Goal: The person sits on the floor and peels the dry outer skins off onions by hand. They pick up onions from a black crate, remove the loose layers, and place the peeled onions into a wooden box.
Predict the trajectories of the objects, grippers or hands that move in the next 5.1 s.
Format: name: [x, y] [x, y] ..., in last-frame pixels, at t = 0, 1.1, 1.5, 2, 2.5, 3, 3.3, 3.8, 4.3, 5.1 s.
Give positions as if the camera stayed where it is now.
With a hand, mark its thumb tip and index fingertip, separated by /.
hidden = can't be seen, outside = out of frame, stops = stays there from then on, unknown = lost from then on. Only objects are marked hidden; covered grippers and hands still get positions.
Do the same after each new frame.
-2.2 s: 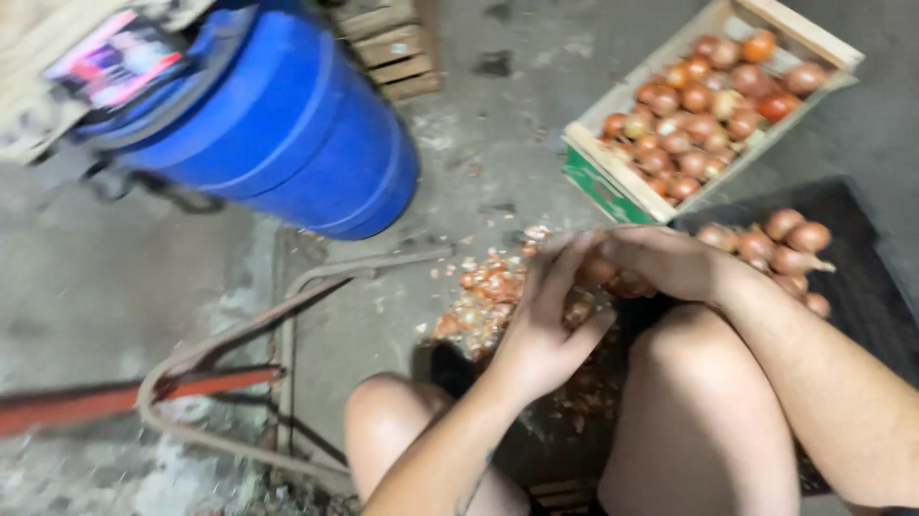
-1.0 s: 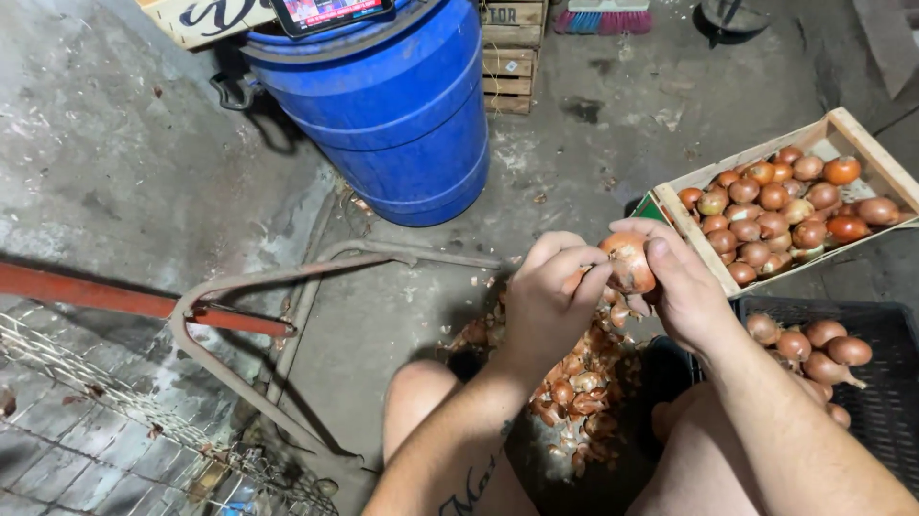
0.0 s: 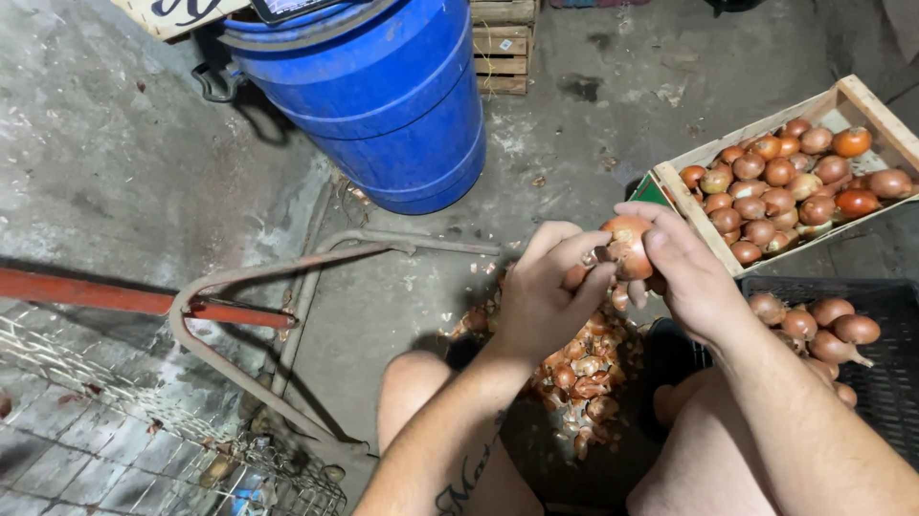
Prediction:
left hand: [614, 265]/[609, 234] [616, 283]/[617, 253] [607, 259]/[603, 246] [603, 259]/[597, 252] [603, 270]/[602, 273] [614, 271]/[599, 266] [616, 266]/[603, 228] [580, 258]/[592, 243] [575, 255]/[574, 267] [575, 258]/[578, 253]
right hand: [658, 232]/[618, 211] [663, 225]/[626, 202] [643, 242]/[617, 209] [629, 253]/[624, 205] [644, 241]/[625, 209] [662, 241]/[661, 217] [642, 254]/[624, 208] [627, 268]/[622, 222] [636, 269]/[632, 217] [625, 284]/[632, 221]

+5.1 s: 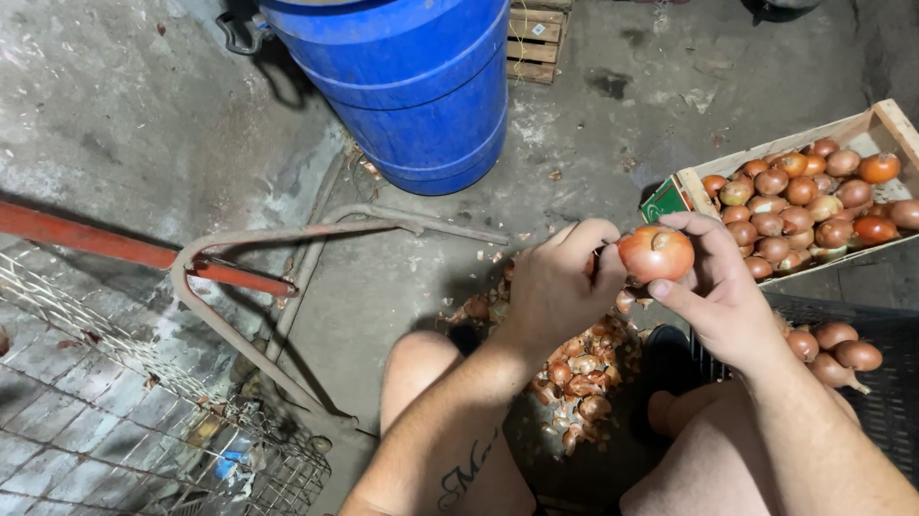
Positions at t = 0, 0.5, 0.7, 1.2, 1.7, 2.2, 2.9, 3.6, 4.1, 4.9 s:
large brown onion: [656, 254] [677, 260] [679, 267] [672, 267] [666, 276] [660, 278] [648, 281] [647, 281] [645, 281] [641, 277]
small brown onion: [592, 265] [571, 251] [597, 284] hidden hidden hidden hidden hidden hidden hidden
left hand: [609, 252]/[612, 248] [587, 238]/[587, 247] [640, 270]/[635, 259] [640, 269]/[623, 279] [642, 284]/[644, 261] [631, 287]/[638, 265] [602, 268]/[594, 267] [615, 266]/[616, 267] [615, 269]/[607, 270] [599, 266]/[597, 269]
right hand: [652, 285]/[666, 221] [701, 290]/[677, 219] [688, 307]/[681, 230] [664, 303]/[671, 233] [648, 301]/[676, 238] [633, 305]/[672, 261] [629, 319]/[648, 255] [636, 317]/[652, 257] [625, 318]/[646, 263] [627, 311]/[646, 263]

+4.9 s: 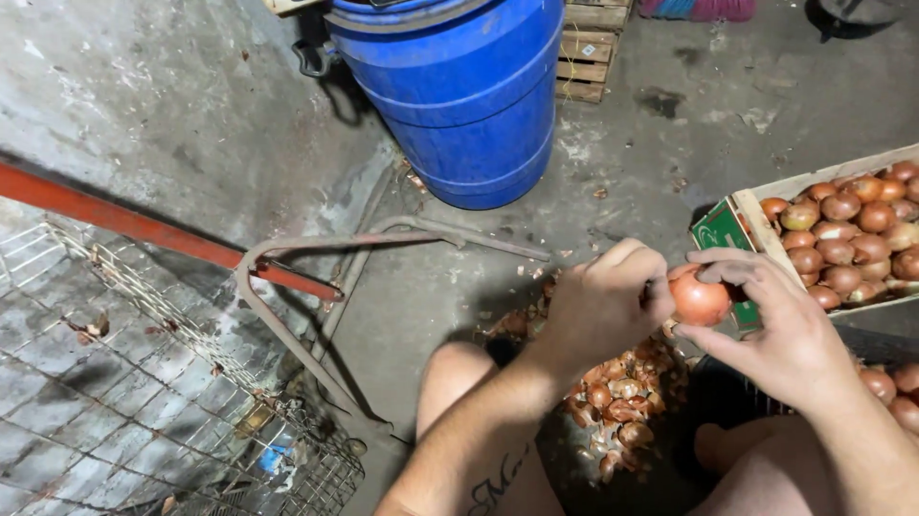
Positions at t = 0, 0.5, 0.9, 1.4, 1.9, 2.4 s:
large brown onion: [698, 295] [699, 295] [699, 298] [715, 296] [716, 328] [695, 328]
small brown onion: hidden hidden hidden hidden [641, 269] [681, 271]
left hand: [653, 283]/[651, 285] [659, 287]/[660, 290] [640, 276]/[639, 285] [686, 288]/[677, 284] [604, 216]/[649, 216] [713, 291]/[689, 242]
right hand: [681, 330]/[703, 282] [680, 329]/[703, 280] [684, 340]/[716, 284] [701, 338]/[730, 278] [712, 284]/[684, 268] [727, 260]/[691, 291]

